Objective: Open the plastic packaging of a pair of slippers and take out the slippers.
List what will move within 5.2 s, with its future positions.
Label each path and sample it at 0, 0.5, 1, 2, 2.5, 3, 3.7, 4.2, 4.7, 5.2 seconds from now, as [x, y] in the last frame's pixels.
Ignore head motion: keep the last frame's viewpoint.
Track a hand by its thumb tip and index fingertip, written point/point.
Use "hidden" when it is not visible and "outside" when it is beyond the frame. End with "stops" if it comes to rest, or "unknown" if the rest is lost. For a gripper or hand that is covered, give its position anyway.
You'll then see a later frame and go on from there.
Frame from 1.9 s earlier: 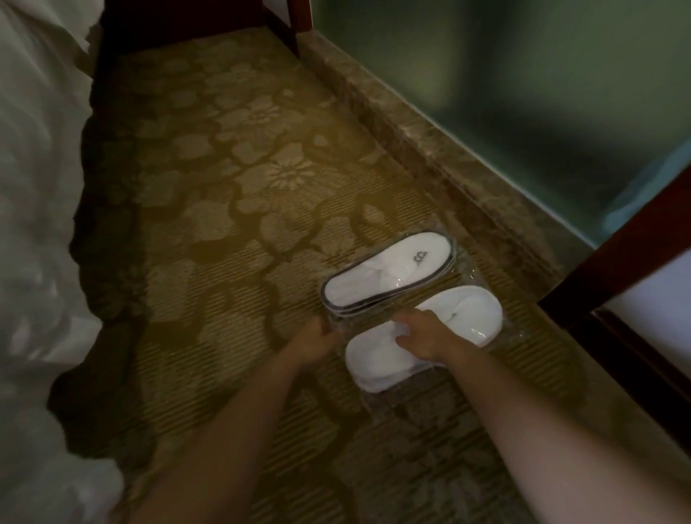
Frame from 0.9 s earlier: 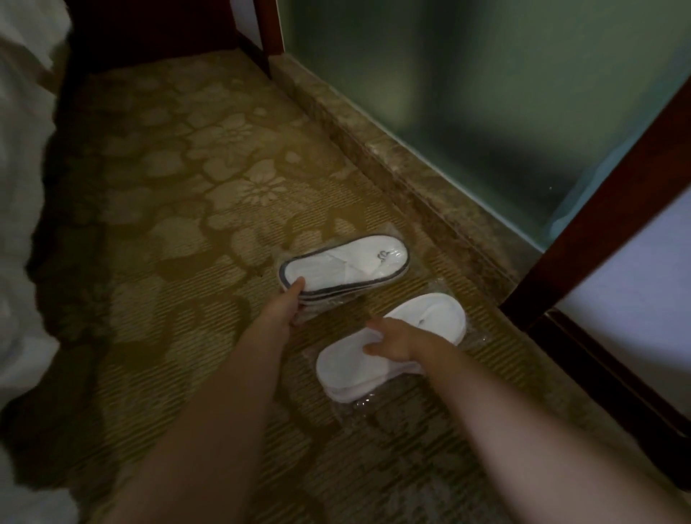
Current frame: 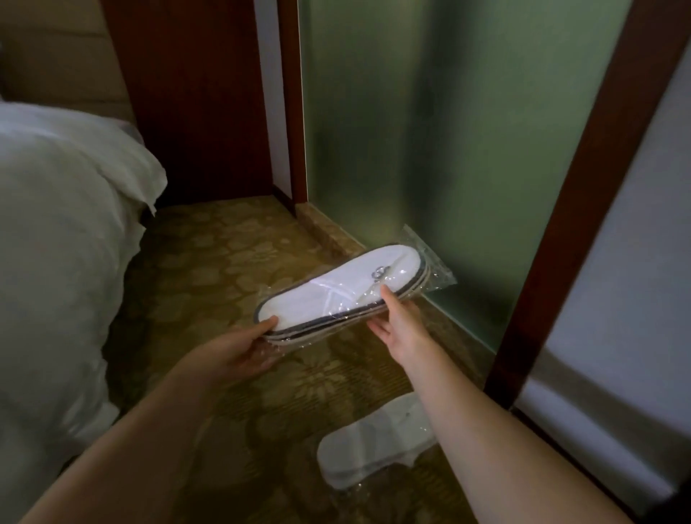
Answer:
white slipper with dark trim: [340, 290] [342, 328] [319, 369] [249, 403] [253, 417] [253, 419] [267, 422] [277, 427] [277, 427] [273, 418]
clear plastic slipper bag: [354, 290] [351, 323] [322, 362] [252, 396] [257, 411] [257, 412] [271, 417] [280, 422] [280, 421] [285, 405]
left hand: [279, 322]/[282, 335] [323, 312]/[295, 299] [299, 331]/[275, 327] [251, 328]/[251, 340] [265, 326]/[263, 350] [273, 336]/[262, 361] [296, 361]/[281, 384] [311, 371]/[288, 386] [310, 372]/[286, 387] [305, 360]/[289, 381]
right hand: [377, 289]/[383, 289] [372, 313]/[381, 308] [345, 335]/[345, 335] [333, 350]/[338, 316] [330, 352]/[323, 335] [340, 325]/[338, 330] [335, 356]/[342, 342] [341, 359]/[345, 359] [344, 368]/[343, 373] [365, 334]/[360, 341]

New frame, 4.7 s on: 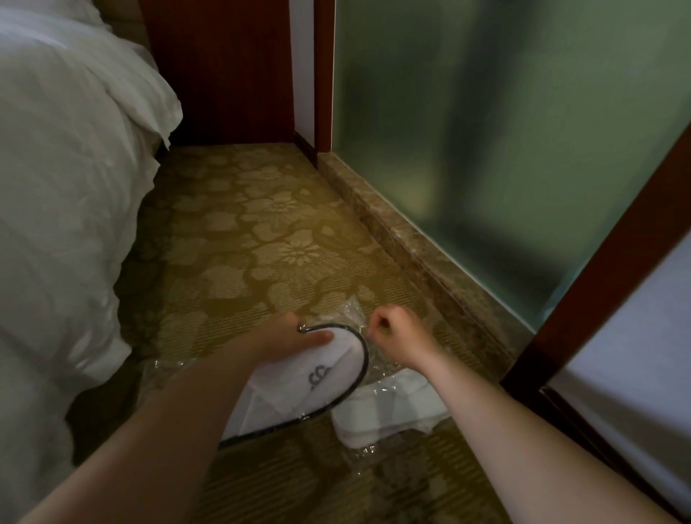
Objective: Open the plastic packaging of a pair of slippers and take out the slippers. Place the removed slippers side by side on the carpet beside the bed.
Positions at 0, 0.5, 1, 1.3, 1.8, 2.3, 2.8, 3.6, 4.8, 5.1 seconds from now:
white slipper with dark trim: [296, 384] [292, 374] [283, 374] [277, 376] [291, 371] [296, 364] [340, 286] [312, 287] [441, 287] [433, 286]
white slipper with dark trim: hidden hidden hidden hidden hidden hidden hidden [315, 316] [432, 306] [425, 306]
clear plastic slipper bag: [299, 378] [305, 362] [296, 361] [289, 364] [300, 365] [300, 362] [348, 287] [291, 286] [267, 312] [315, 325]
left hand: [334, 329]/[307, 343] [329, 316]/[311, 337] [324, 316]/[304, 334] [314, 319]/[288, 338] [328, 317]/[303, 332] [328, 317]/[307, 324] [293, 300]/[249, 299] [252, 279]/[249, 289] [249, 318]/[257, 317] [309, 333]/[307, 331]
right hand: [371, 329]/[370, 334] [398, 295]/[392, 302] [420, 298]/[408, 293] [377, 302]/[362, 301] [368, 324]/[362, 321] [350, 324]/[350, 325] [407, 300]/[402, 303] [387, 287]/[382, 296] [488, 312]/[493, 322] [474, 314]/[483, 319]

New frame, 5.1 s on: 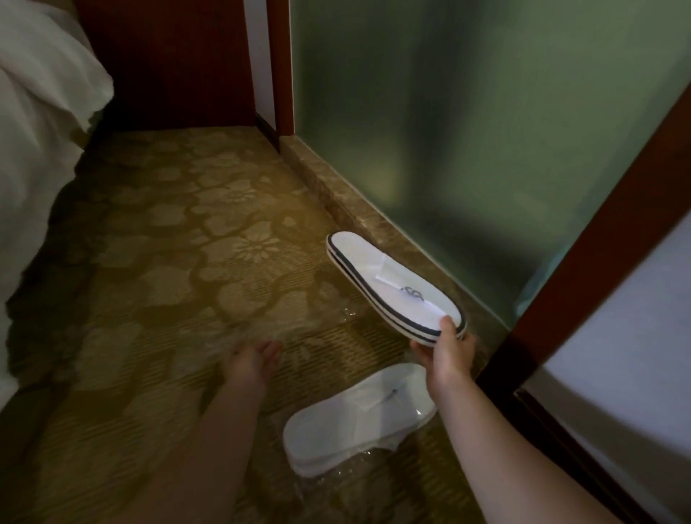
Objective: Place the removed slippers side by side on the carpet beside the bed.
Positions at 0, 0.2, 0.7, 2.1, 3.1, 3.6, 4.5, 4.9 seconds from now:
white slipper with dark trim: [395, 285] [404, 288] [373, 307] outside outside outside outside outside
white slipper with dark trim: [387, 309] [391, 312] [365, 337] [182, 291] [132, 327] [93, 352] [107, 429] [112, 428]
clear plastic slipper bag: [265, 335] [291, 340] [354, 319] stops
left hand: [253, 347]/[255, 343] [290, 343]/[300, 340] [317, 323]/[329, 341] [125, 311]/[134, 306] [83, 327]/[91, 331] [44, 356]/[54, 351] [50, 449]/[59, 431] [65, 451]/[64, 427]
right hand: [441, 317]/[451, 320] [447, 322]/[457, 323] [429, 325]/[433, 321] [318, 288]/[303, 321] [276, 341]/[277, 344] [275, 364]/[273, 365] [224, 458]/[235, 455] [238, 461]/[250, 435]

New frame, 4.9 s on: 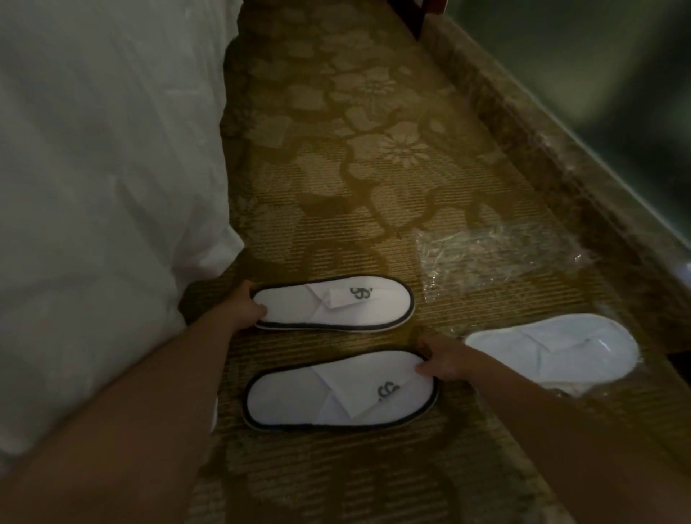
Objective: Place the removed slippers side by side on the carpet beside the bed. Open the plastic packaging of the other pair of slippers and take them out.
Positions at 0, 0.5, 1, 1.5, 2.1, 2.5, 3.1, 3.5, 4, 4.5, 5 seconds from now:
white slipper with dark trim: [340, 390] [532, 509] stops
white slipper with dark trim: [333, 304] [372, 313] stops
all-white slipper: [554, 351] [554, 351] [554, 351] [567, 359] [586, 346] [624, 276] [642, 233] [613, 287] [535, 311] [565, 336] [532, 333]
clear plastic slipper bag: [555, 358] [555, 358] [555, 358] [567, 365] [586, 351] [632, 285] [656, 237] [630, 292] [552, 311] [582, 336] [560, 331]
left hand: [265, 310]/[256, 289] [330, 305]/[316, 281] [479, 331]/[461, 326] [532, 366]/[499, 322] [569, 342]/[537, 321] [618, 296]/[537, 272] [627, 286]/[532, 264] [657, 190]/[579, 200] [604, 202]/[559, 202] [662, 236]/[554, 235] [603, 260]/[532, 248]
right hand: [412, 361]/[414, 340] [432, 335]/[433, 339] [563, 348]/[555, 352] [608, 378]/[589, 363] [626, 354]/[621, 367] [646, 286]/[629, 297] outside [678, 223]/[677, 188] outside outside outside

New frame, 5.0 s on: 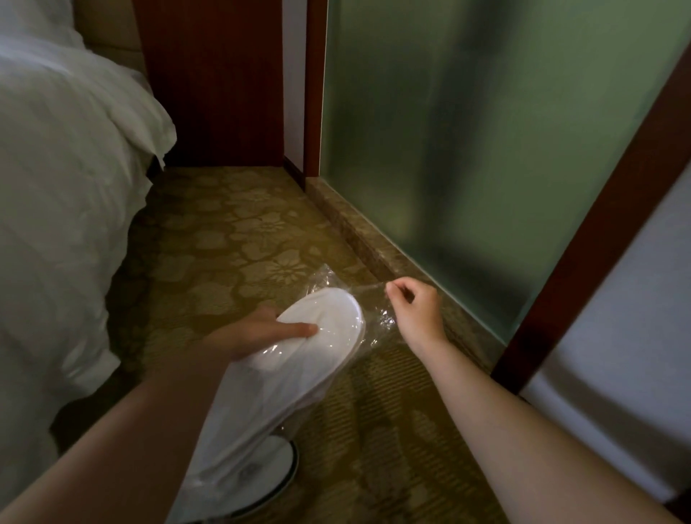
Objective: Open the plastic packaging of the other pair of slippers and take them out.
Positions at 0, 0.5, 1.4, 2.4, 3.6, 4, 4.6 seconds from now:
all-white slipper: [284, 378] [302, 375] [283, 386] [326, 324] hidden [435, 290] [445, 288]
clear plastic slipper bag: [294, 373] [309, 369] [305, 369] [339, 327] hidden [287, 321] [343, 329]
left hand: [319, 328]/[308, 328] [336, 344]/[325, 340] [314, 359]/[295, 355] [306, 317]/[264, 288] unknown
right hand: [389, 284]/[383, 294] [412, 284]/[402, 290] [419, 296]/[411, 295] [379, 318]/[377, 323] unknown

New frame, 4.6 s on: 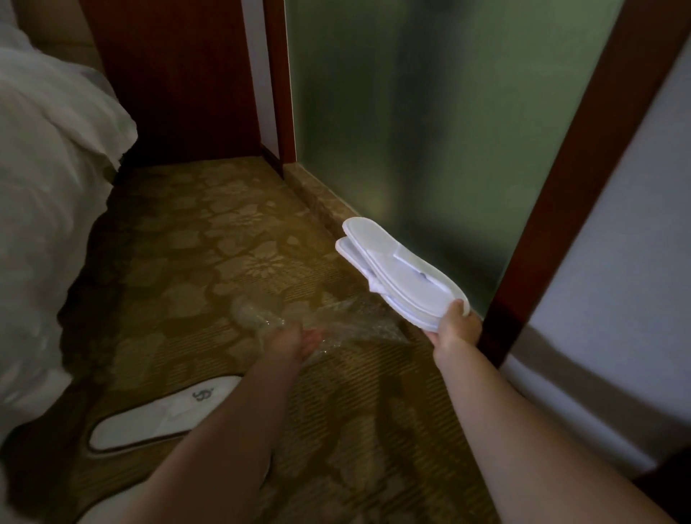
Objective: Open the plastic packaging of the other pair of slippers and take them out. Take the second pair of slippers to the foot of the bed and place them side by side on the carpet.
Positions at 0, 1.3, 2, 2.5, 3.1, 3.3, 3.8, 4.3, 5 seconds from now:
all-white slipper: [406, 270] [401, 326] [315, 391] [239, 343] [251, 349] [258, 353] [258, 419] [120, 362] hidden
all-white slipper: [382, 290] [387, 352] hidden hidden hidden [220, 313] [192, 445] outside hidden
clear plastic slipper bag: [302, 323] [378, 363] stops
left hand: [302, 325]/[307, 329] [370, 378]/[388, 404] [315, 335]/[316, 338] [232, 290]/[232, 306] [199, 307]/[233, 315] [212, 314]/[229, 320] [145, 393]/[164, 409] outside unknown
right hand: [454, 303]/[457, 305] [459, 325]/[459, 322] [352, 278]/[356, 285] [266, 288]/[281, 299] [258, 308]/[266, 307] [266, 317]/[274, 309] [262, 373]/[279, 376] [146, 238]/[195, 277] unknown

